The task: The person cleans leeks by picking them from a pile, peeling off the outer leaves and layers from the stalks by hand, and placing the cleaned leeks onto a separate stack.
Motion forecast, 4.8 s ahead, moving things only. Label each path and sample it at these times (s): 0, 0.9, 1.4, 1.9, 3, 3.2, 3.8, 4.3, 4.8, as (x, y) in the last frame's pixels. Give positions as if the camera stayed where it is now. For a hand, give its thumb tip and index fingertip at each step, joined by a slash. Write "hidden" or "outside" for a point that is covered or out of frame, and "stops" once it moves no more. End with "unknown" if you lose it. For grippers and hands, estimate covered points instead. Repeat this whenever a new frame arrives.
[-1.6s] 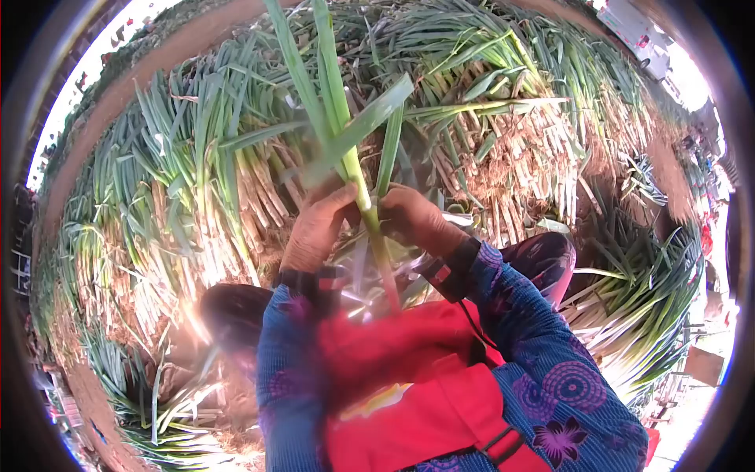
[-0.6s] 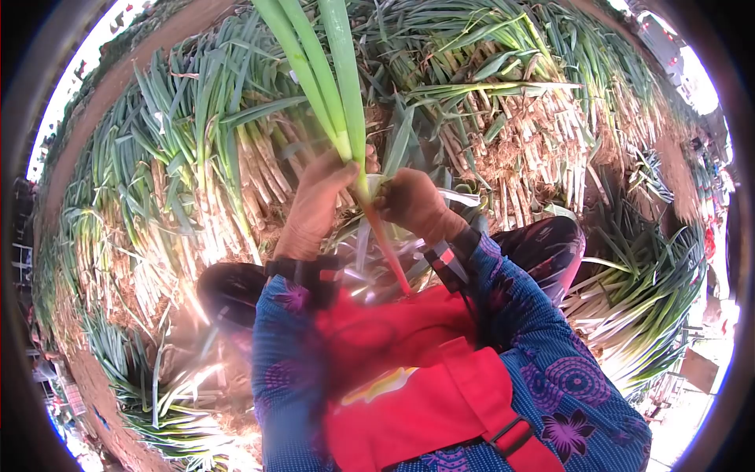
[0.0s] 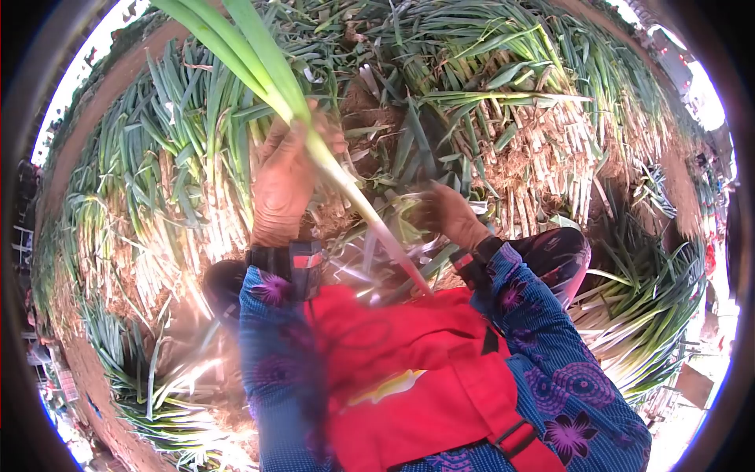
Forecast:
leek with long green leaves: (316, 147) (279, 184) (346, 167) (339, 172) (267, 165) (239, 184) (279, 155) (297, 141) (298, 165)
left hand: (296, 121)/(315, 104) (223, 146)/(249, 128) (322, 137)/(330, 134) (322, 142)/(318, 140) (215, 159)/(221, 156) (189, 172)/(197, 172) (230, 133)/(232, 138) (264, 125)/(269, 112) (274, 138)/(273, 134)
right hand: (433, 183)/(418, 201) (518, 172)/(509, 173) (380, 185)/(369, 173) (349, 184)/(349, 175) (491, 145)/(488, 145) (539, 155)/(536, 155) (426, 195)/(419, 168) (394, 217)/(382, 209) (384, 256)/(386, 248)

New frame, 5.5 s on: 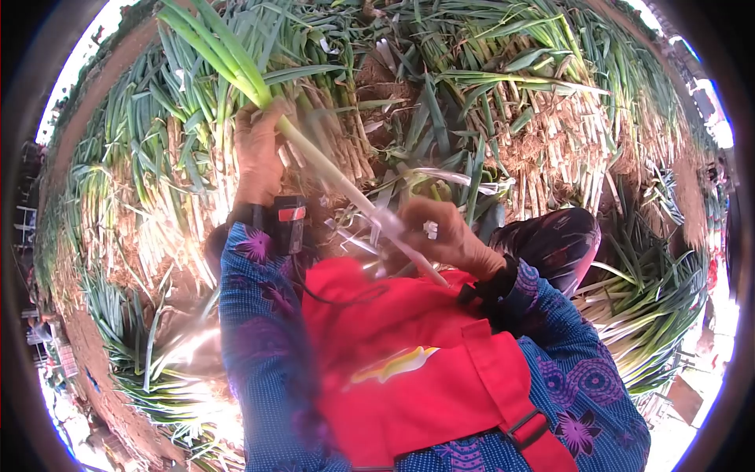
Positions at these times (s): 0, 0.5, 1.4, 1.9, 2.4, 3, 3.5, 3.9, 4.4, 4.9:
leek with long green leaves: (295, 138) (266, 140) (471, 76) (713, 283) (656, 329) hidden hidden hidden hidden hidden
thick leek with forked leaves: hidden hidden hidden hidden hidden (350, 88) (350, 106) (341, 81) (388, 88) (480, 134)
left hand: (277, 100)/(264, 101) (221, 120)/(217, 121) (452, 19)/(445, 18) (677, 284)/(687, 244) unknown
right hand: (406, 238)/(411, 228) (511, 171)/(500, 176) (520, 265)/(511, 233) (656, 335)/(658, 323) unknown

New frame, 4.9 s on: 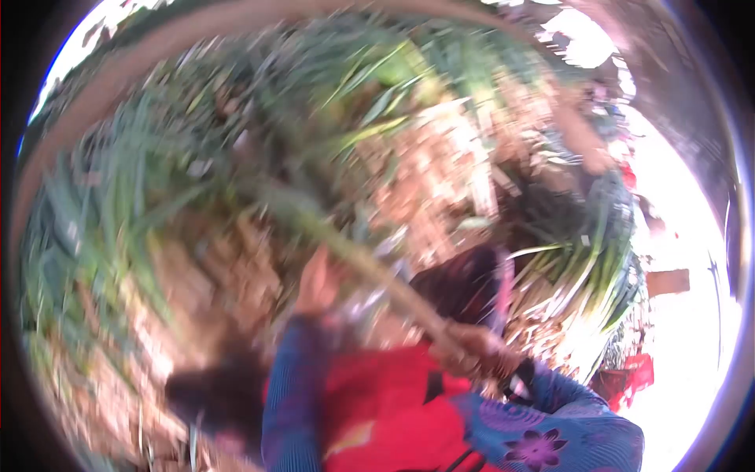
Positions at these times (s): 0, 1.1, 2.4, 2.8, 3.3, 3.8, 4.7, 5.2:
thick leek with forked leaves: (348, 251) (300, 193) (189, 268) (190, 271) (165, 286) (198, 274) (220, 296) (222, 294)
left hand: (322, 247)/(336, 245) (254, 181)/(272, 169) (165, 247)/(168, 242) (152, 251)/(156, 247) (108, 283)/(108, 280) (164, 258)/(165, 245) (178, 265)/(192, 245) (178, 260)/(200, 246)
right hand: (448, 324)/(421, 329) (332, 214)/(310, 176) (192, 258)/(201, 250) (233, 238)/(232, 242) (393, 310)/(390, 303) (245, 286)/(237, 279) (264, 317)/(257, 322) (250, 332)/(239, 339)

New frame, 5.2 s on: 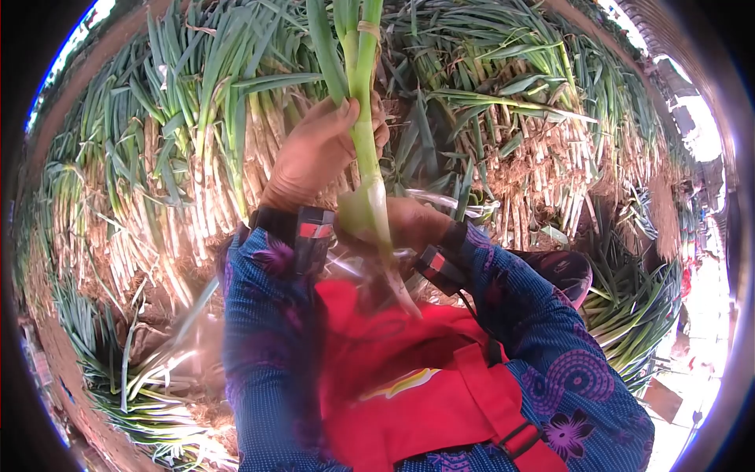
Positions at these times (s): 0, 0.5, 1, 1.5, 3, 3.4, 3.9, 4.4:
thick leek with forked leaves: (368, 159) (322, 134) (336, 141) (338, 149) (334, 157) (316, 154) (307, 148) (287, 143)
left hand: (349, 97)/(373, 101) (278, 70)/(302, 68) (292, 84)/(294, 82) (304, 86)/(300, 86) (293, 83)/(317, 89) (261, 76)/(286, 81) (220, 92)/(241, 85) (209, 96)/(216, 87)
right hand: (352, 219)/(339, 221) (426, 265)/(427, 259) (385, 212)/(379, 201) (385, 218)/(374, 211) (385, 223)/(375, 224) (391, 218)/(378, 213) (464, 190)/(449, 187) (490, 203)/(490, 192)

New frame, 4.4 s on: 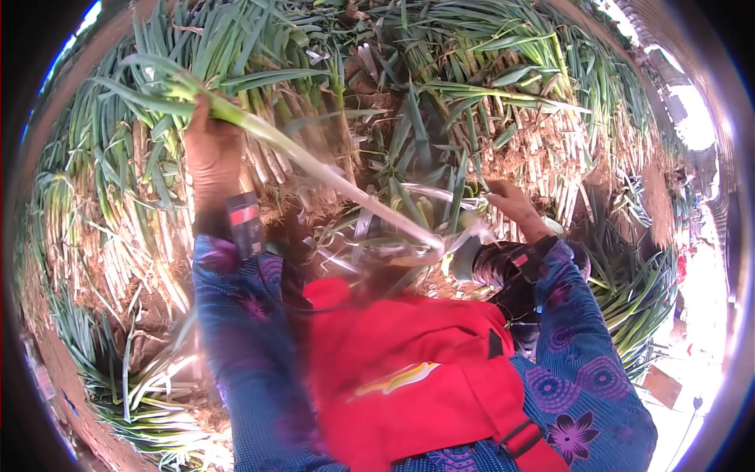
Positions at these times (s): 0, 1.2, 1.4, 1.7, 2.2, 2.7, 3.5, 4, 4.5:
thick leek with forked leaves: (281, 142) (259, 153) (256, 153) (276, 152) (286, 156) (287, 162) (254, 171) (261, 175) (256, 179)
left hand: (198, 95)/(205, 85) (178, 109)/(186, 104) (181, 110)/(188, 105) (210, 98)/(217, 94) (221, 95)/(227, 100) (217, 98)/(214, 108) (154, 127)/(156, 130) (155, 141)/(161, 143) (149, 158)/(155, 155)
right hand: (487, 196)/(486, 185) (479, 158)/(471, 164) (485, 192)/(482, 192) (406, 204)/(401, 188) (352, 235)/(352, 224) (351, 255)/(349, 244) (427, 277)/(422, 267) (408, 209)/(393, 192) (517, 180)/(513, 181)

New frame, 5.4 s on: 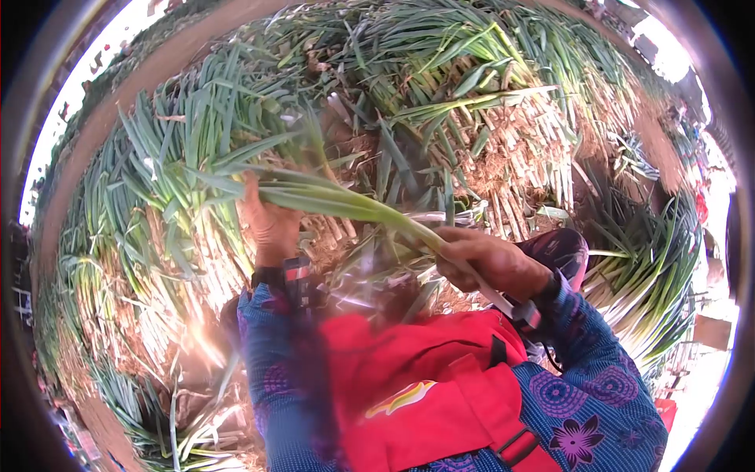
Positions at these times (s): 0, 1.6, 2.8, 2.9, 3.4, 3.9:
thick leek with forked leaves: (395, 219) (681, 287) hidden hidden hidden hidden
leek with brownish stalk and roots: (319, 147) hidden (326, 170) (325, 166) (354, 170) (385, 200)
left hand: (243, 174)/(270, 166) (270, 214)/(266, 193) (236, 182)/(240, 179) (237, 181)/(242, 179) (275, 170)/(280, 169) (350, 180)/(355, 186)
right hand: (444, 250)/(421, 250) (580, 196)/(572, 185) (335, 211)/(341, 212) (330, 200)/(332, 203) (374, 198)/(369, 204) (457, 252)/(431, 257)

